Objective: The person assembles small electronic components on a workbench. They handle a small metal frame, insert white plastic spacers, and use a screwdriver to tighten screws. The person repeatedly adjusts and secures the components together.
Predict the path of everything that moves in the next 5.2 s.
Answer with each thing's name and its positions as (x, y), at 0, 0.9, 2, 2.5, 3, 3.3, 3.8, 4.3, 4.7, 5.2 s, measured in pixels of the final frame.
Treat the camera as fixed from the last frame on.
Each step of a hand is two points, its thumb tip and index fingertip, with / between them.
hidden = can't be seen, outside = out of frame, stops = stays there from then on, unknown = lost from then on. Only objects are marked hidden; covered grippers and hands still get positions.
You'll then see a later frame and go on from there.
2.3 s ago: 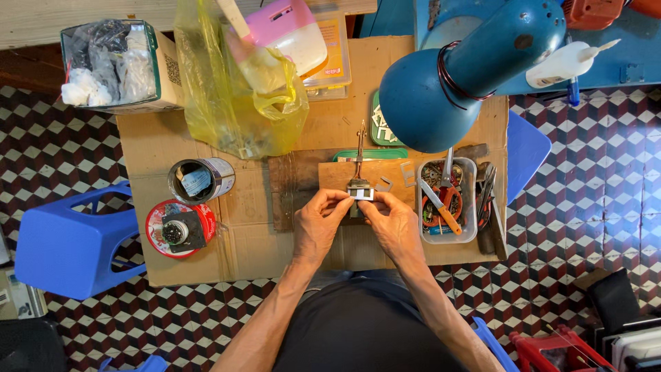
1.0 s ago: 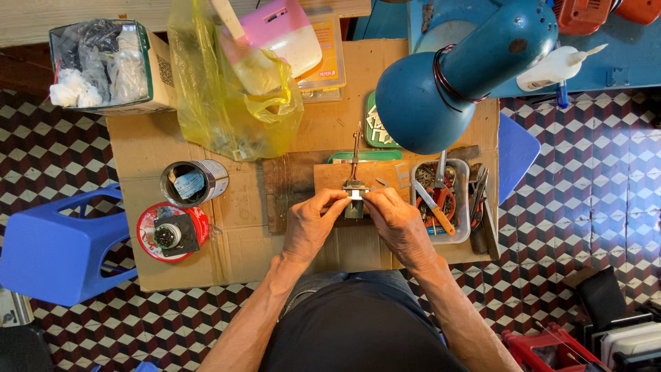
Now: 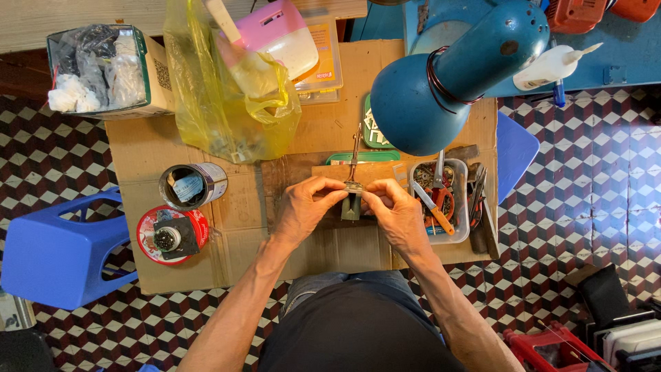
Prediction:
left hand: (343, 195)/(342, 187) (353, 216)/(333, 199) (347, 202)/(343, 193) (344, 203)/(341, 201) (346, 200)/(339, 196) (357, 205)/(338, 194) (354, 201)/(341, 191) (354, 203)/(341, 192) (366, 212)/(335, 190) (346, 204)/(337, 192)
right hand: (366, 195)/(368, 191) (363, 201)/(368, 187) (368, 190)/(370, 180) (365, 206)/(365, 208) (359, 206)/(361, 207) (368, 199)/(372, 190) (367, 197)/(370, 189) (369, 198)/(370, 188) (402, 201)/(403, 192) (372, 206)/(388, 180)

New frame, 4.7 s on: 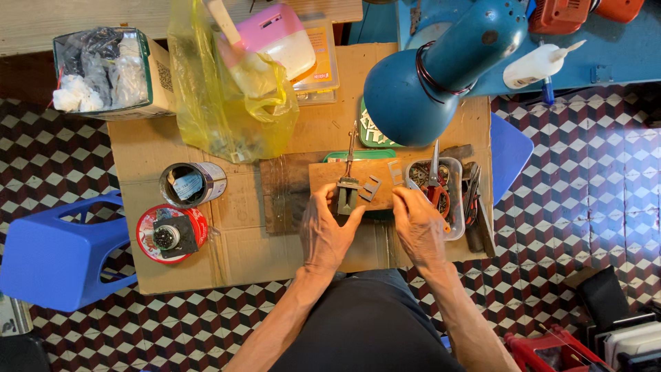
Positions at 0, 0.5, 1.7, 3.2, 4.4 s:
metal frame coil assembly with thin rod: (347, 187) (343, 188) (345, 195) (343, 192) (359, 196)
left hand: (362, 210)/(332, 188) (343, 202)/(333, 190) (330, 203)/(332, 190) (325, 202)/(325, 187) (344, 204)/(345, 188)
right hand: (397, 198)/(398, 189) (368, 204)/(383, 178) (371, 199)/(378, 196) (375, 193)/(366, 191) (384, 190)/(372, 189)

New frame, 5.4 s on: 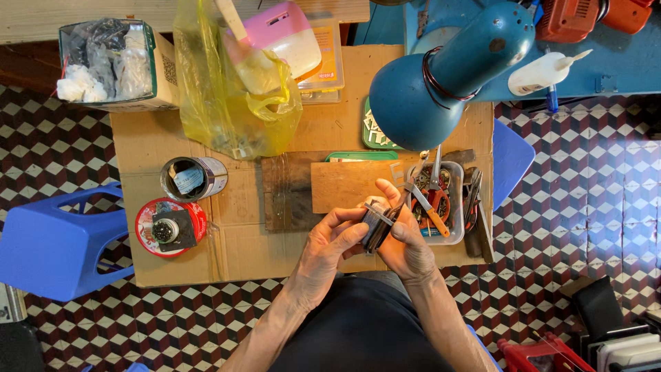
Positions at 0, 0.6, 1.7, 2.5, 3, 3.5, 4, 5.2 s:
metal frame coil assembly with thin rod: (379, 221) (359, 209) (359, 190) stops
left hand: (358, 228)/(365, 217) (337, 223)/(347, 210) (351, 198)/(348, 191) (340, 207)/(336, 194) (341, 197)/(345, 181) stops
right hand: (395, 226)/(380, 181) (353, 217)/(368, 182) (377, 197)/(380, 187) (375, 202)/(376, 190) (373, 196)/(369, 185) (374, 195)/(370, 186) (375, 194)/(367, 177) (383, 198)/(381, 174)

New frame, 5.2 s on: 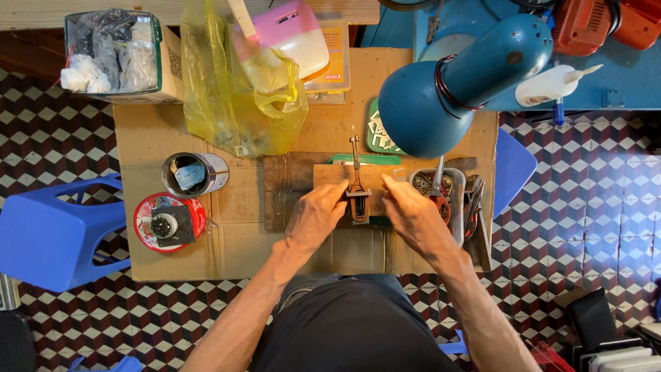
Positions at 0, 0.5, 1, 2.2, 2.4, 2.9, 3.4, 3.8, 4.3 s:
left hand: (342, 202)/(345, 181) (328, 198)/(331, 179) (338, 209)/(339, 188) (361, 215)/(354, 186) (363, 214)/(354, 187) (358, 204)/(354, 178) (353, 198)/(353, 179) (353, 202)/(350, 176) (360, 205)/(351, 181)
right hand: (383, 202)/(382, 178) (354, 215)/(371, 204) (375, 220)/(379, 194) (372, 213)/(368, 190) (372, 216)/(368, 188) (356, 204)/(366, 193) (355, 196)/(364, 194) (356, 196)/(363, 197) (386, 203)/(385, 180)

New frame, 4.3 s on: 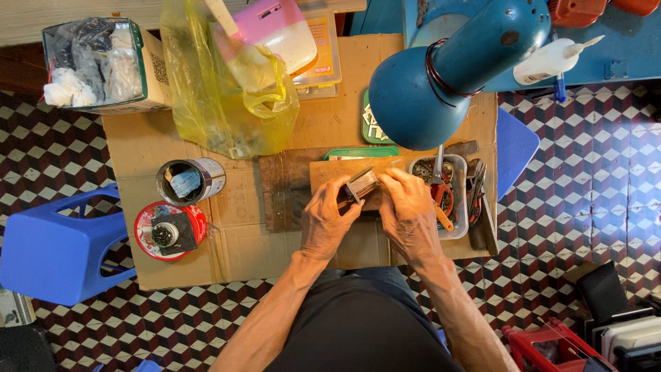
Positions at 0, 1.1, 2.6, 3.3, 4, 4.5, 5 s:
left hand: (358, 202)/(347, 178) (355, 201)/(353, 188) (340, 202)/(345, 176) (341, 205)/(344, 175) (339, 205)/(346, 176) (350, 214)/(344, 166) (349, 201)/(341, 177)
right hand: (385, 198)/(382, 175) (366, 211)/(360, 187) (359, 204)/(354, 176) (360, 202)/(354, 175) (393, 177)/(411, 165) (404, 178)/(404, 173) (401, 184)/(399, 173)

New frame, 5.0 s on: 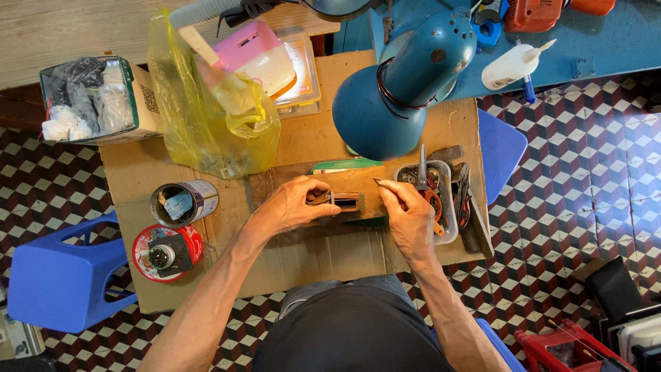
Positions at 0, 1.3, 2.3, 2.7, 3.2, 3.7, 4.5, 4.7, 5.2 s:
thin E-shaped metal plate: (378, 181) hidden (369, 242) (389, 213) (390, 198) (415, 217) hidden hidden hidden
white E-shaped plastic spacer: hidden hidden (429, 172) (433, 218) (395, 207) (389, 195) (382, 182) (387, 186) (387, 186)
left hand: (336, 212)/(328, 189) (342, 258)/(343, 241) (368, 248)/(369, 227) (381, 220)/(388, 197) (391, 204)/(387, 185) (404, 225)/(402, 211) (356, 217)/(353, 197) (346, 215)/(346, 196) (363, 211)/(355, 190)
right hand: (383, 193)/(381, 183) (406, 146)/(409, 135) (427, 173)/(427, 163) (428, 209)/(430, 196) (396, 210)/(399, 197) (404, 216)/(382, 212) (374, 177)/(376, 176) (430, 180)/(425, 180) (415, 207)/(422, 200)

